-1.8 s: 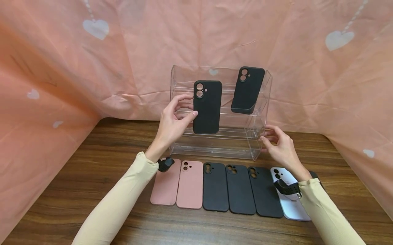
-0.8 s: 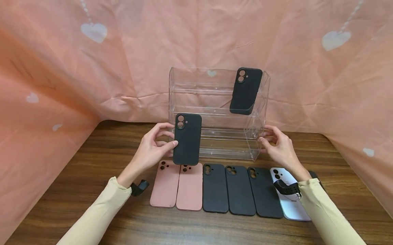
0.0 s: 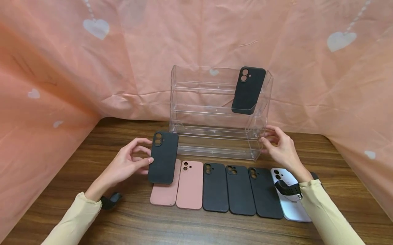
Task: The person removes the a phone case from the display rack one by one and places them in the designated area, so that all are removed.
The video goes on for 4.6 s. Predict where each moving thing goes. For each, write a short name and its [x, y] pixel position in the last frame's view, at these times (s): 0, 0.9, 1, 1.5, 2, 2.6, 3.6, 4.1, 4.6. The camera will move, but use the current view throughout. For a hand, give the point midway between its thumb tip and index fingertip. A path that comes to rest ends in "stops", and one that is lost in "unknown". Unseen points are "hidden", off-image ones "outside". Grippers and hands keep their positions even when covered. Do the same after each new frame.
black phone case: [163, 158] [141, 172] [140, 175] [142, 177] [143, 179] [142, 179] [145, 181] [145, 181] hidden
left hand: [157, 152] [137, 162] [136, 164] [140, 168] [141, 172] [141, 167] [179, 129] [198, 116] [215, 105]

